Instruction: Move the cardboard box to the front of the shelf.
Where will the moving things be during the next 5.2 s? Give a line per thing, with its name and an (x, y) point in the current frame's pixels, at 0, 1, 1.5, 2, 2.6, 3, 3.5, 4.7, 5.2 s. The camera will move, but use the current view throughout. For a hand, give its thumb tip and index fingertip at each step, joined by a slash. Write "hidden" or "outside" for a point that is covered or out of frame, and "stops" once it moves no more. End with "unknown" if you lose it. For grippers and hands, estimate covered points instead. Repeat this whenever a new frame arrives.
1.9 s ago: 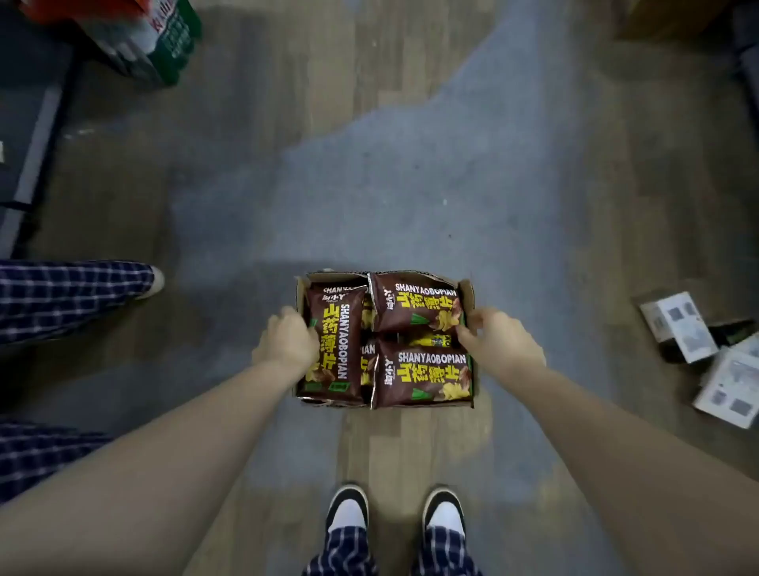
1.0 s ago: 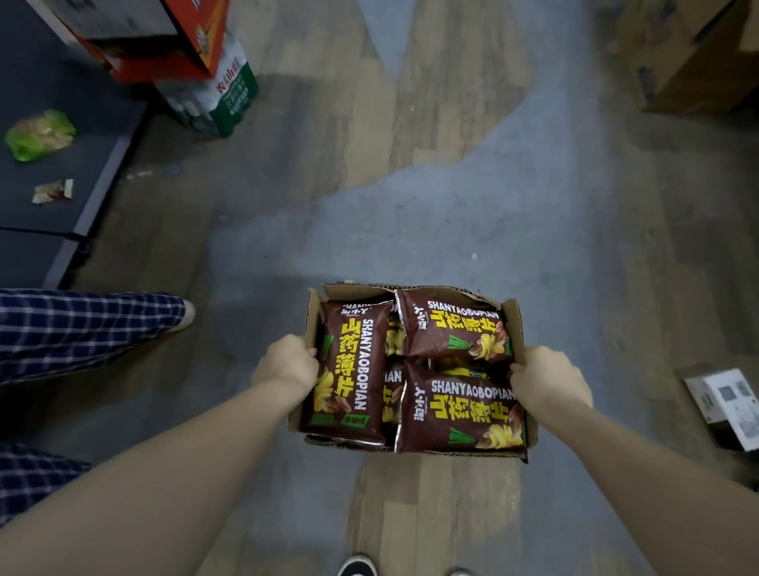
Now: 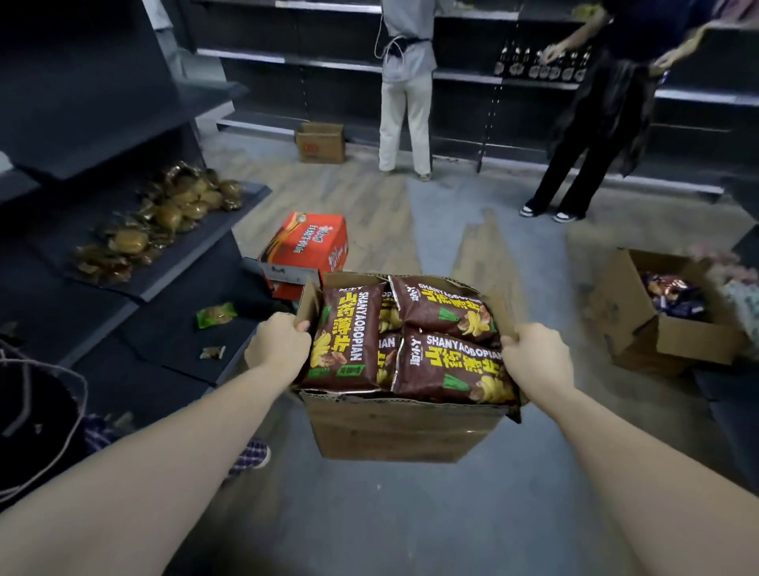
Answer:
open cardboard box: (407, 362) (367, 224) (352, 188) (319, 175) (293, 176) (290, 186) (289, 194) (282, 190) (281, 190)
brown snack bag: (344, 336) (318, 191) (316, 163) (286, 153) (267, 165) (271, 180) (275, 189) (268, 184) (267, 185)
brown snack bag: (442, 308) (382, 177) (360, 149) (322, 140) (291, 146) (283, 159) (280, 166) (275, 163) (274, 163)
brown snack bag: (387, 360) (347, 205) (340, 169) (307, 155) (287, 164) (290, 175) (292, 182) (285, 177) (284, 178)
brown snack bag: (454, 368) (394, 208) (374, 168) (336, 151) (310, 152) (307, 158) (305, 164) (297, 160) (296, 160)
brown snack bag: (388, 311) (346, 193) (334, 171) (300, 163) (273, 174) (269, 191) (271, 201) stops
left hand: (298, 320)/(299, 341) (289, 192)/(286, 204) (290, 168)/(288, 177) (264, 159)/(264, 167) (250, 173)/(252, 179) (255, 183)/(253, 190) (263, 193)/(266, 198) (256, 184)/(259, 192) (256, 185)/(255, 192)
right hand: (510, 338)/(515, 352) (431, 182)/(432, 190) (399, 147)/(401, 151) (354, 132)/(356, 134) (318, 135)/(320, 139) (308, 146)/(310, 150) (301, 155)/(305, 159) (299, 155)/(299, 157) (299, 155)/(298, 158)

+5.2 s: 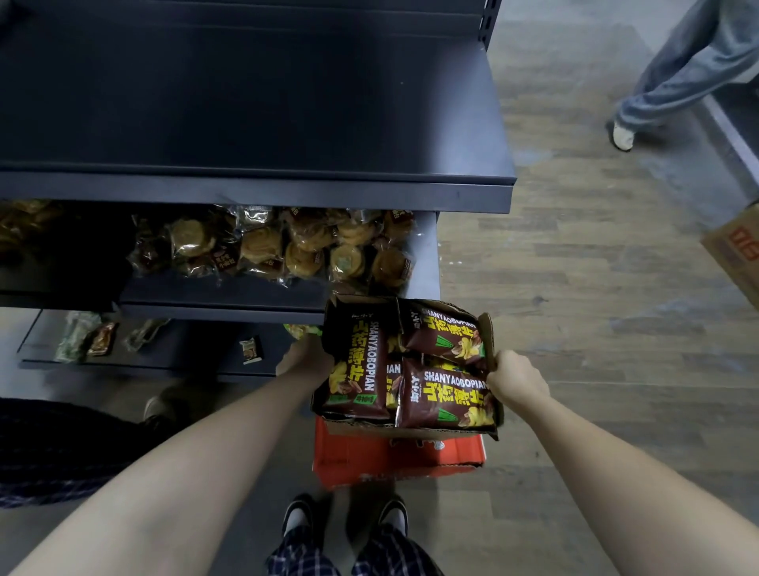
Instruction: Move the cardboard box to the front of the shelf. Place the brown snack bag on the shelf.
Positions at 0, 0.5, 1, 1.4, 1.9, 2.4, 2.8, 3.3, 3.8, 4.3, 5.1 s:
brown snack bag: (357, 362) (365, 363) (363, 353) (359, 345) (359, 303) (298, 327) (189, 262) (39, 140) outside outside outside
brown snack bag: (445, 333) (446, 333) (438, 330) (440, 328) (397, 302) (346, 318) (259, 266) (100, 154) outside (121, 16) (121, 3)
left hand: (327, 352)/(320, 355) (338, 346)/(331, 338) (395, 338)/(363, 311) (383, 348)/(363, 307) (371, 278)/(346, 251) (300, 266)/(295, 221) (153, 173)/(150, 126) outside outside outside outside
right hand: (499, 374)/(496, 374) (486, 345)/(496, 337) (446, 357)/(443, 308) (428, 347)/(437, 311) (383, 280)/(387, 274) (328, 241)/(323, 250) (187, 155)/(207, 158) outside/(53, 37) outside outside outside

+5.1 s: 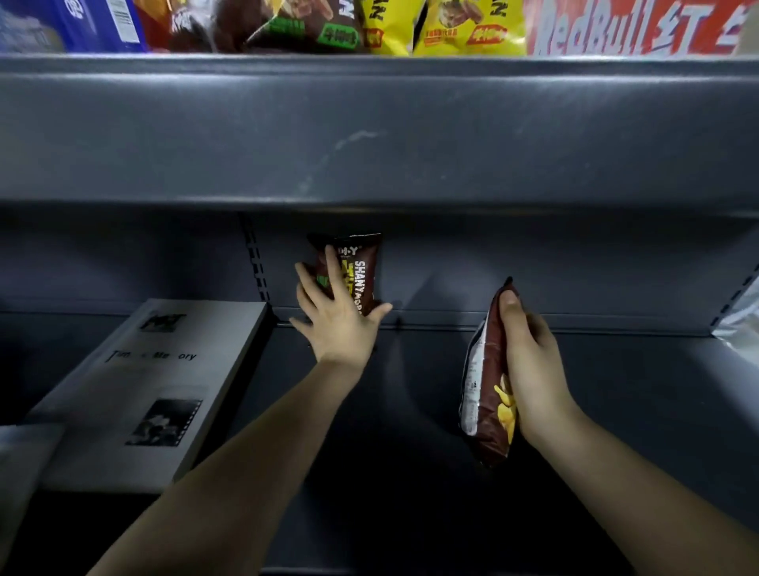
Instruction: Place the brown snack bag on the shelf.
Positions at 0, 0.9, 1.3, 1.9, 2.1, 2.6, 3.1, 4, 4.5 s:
brown snack bag: (347, 289) (348, 256) stops
brown snack bag: (491, 374) (369, 331) (348, 311) (346, 305) (346, 303) (347, 310) (348, 323) stops
left hand: (391, 306)/(325, 250) (370, 360)/(329, 303) (353, 373)/(318, 297) (377, 350)/(308, 292) (383, 357)/(311, 295) (372, 351)/(304, 306) (447, 389)/(443, 366) outside outside
right hand: (510, 294)/(495, 302) (344, 275)/(379, 267) (315, 268)/(365, 262) (319, 296)/(325, 251) (316, 298)/(324, 253) (342, 291)/(354, 240) (509, 372)/(522, 339) outside outside

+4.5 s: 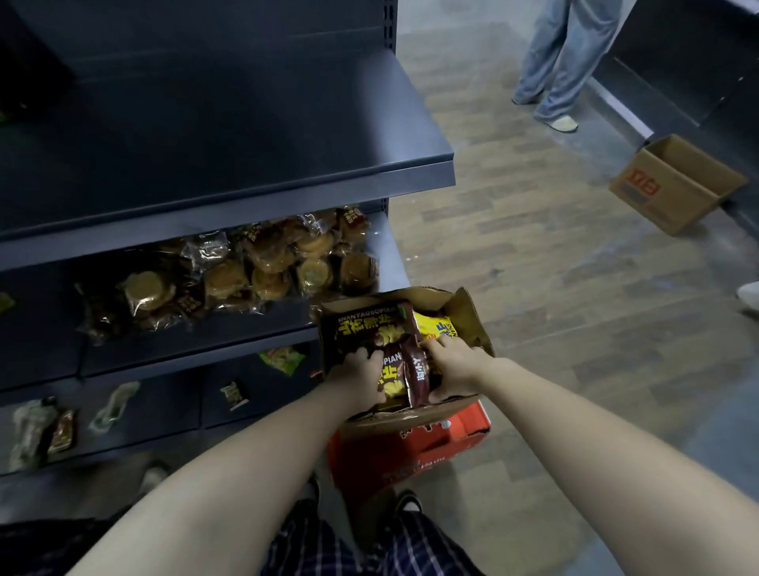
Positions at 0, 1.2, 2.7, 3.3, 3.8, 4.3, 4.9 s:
brown snack bag: (382, 378) (367, 330) (369, 296) (267, 235) (41, 145) outside outside
brown snack bag: (433, 374) (446, 336) (408, 294) (357, 234) (196, 153) (114, 128) (130, 116)
left hand: (383, 394)/(376, 353) (385, 367)/(364, 323) (380, 234)/(394, 253) (326, 171)/(291, 89) (27, 39)/(32, 39) outside outside
right hand: (429, 403)/(424, 342) (439, 347)/(432, 322) (383, 214)/(357, 260) (313, 134)/(294, 157) (14, 9)/(88, 87) outside/(9, 40) outside/(20, 38)

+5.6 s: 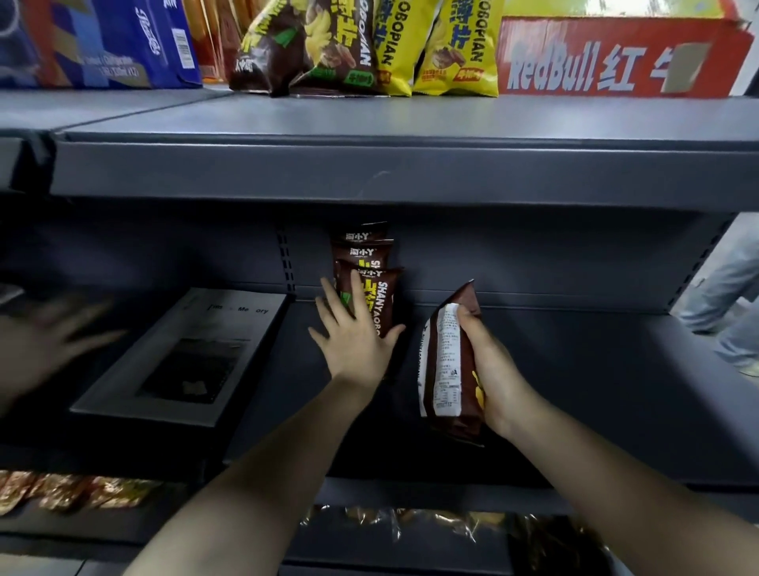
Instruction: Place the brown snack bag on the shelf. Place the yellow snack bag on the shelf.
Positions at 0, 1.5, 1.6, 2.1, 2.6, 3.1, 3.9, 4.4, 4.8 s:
brown snack bag: (368, 309) (353, 267) stops
brown snack bag: (452, 365) (358, 333) (359, 333) (358, 326) (358, 329) (355, 327) (351, 332) stops
left hand: (404, 325)/(348, 272) (380, 376)/(332, 306) (379, 373)/(336, 309) (380, 374)/(325, 311) (380, 364)/(323, 303) (383, 353)/(309, 303) (370, 348)/(308, 320) (438, 367)/(454, 356) (710, 458)/(720, 445)
right hand: (452, 308)/(437, 320) (326, 310)/(356, 273) (329, 310)/(356, 279) (328, 286)/(359, 275) (333, 293)/(385, 258) (342, 307)/(385, 255) (326, 310)/(321, 269) (471, 343)/(479, 333) (731, 442)/(730, 427)

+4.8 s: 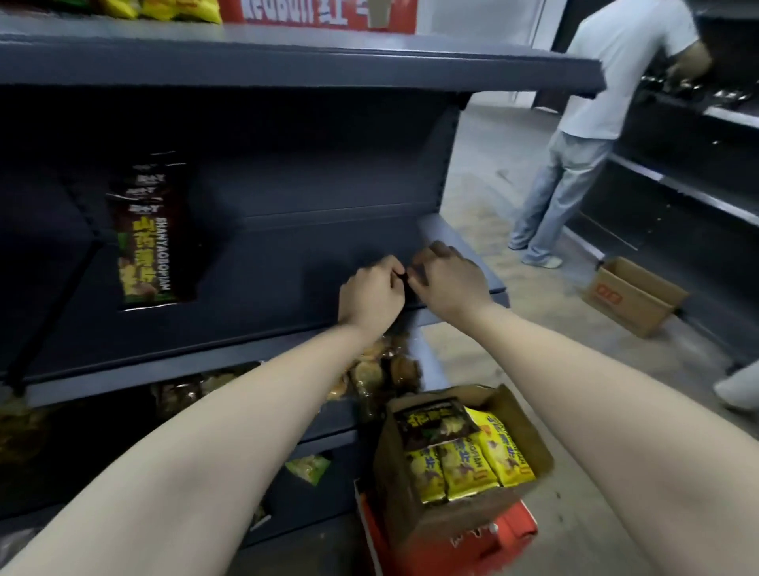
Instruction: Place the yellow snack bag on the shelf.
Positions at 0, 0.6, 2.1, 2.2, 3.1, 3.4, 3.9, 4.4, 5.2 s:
brown snack bag: (433, 423) (433, 423) (430, 423) (432, 423) (476, 422) (482, 405) (480, 370) (409, 295) (154, 278)
yellow snack bag: (499, 447) (499, 447) (490, 441) (491, 437) (503, 398) (514, 377) (515, 355) (451, 277) (258, 249)
left hand: (392, 275)/(402, 269) (458, 398)/(461, 399) (432, 432)/(421, 408) (435, 435)/(424, 408) (475, 371)/(486, 398) (499, 360)/(453, 366) (516, 320)/(495, 307) (439, 236)/(433, 231) (166, 245)/(105, 210)
right hand: (409, 266)/(418, 261) (517, 389)/(522, 381) (485, 430)/(489, 424) (481, 427)/(482, 426) (498, 362)/(471, 389) (507, 346)/(474, 371) (498, 312)/(483, 329) (436, 235)/(440, 213) (245, 209)/(253, 207)

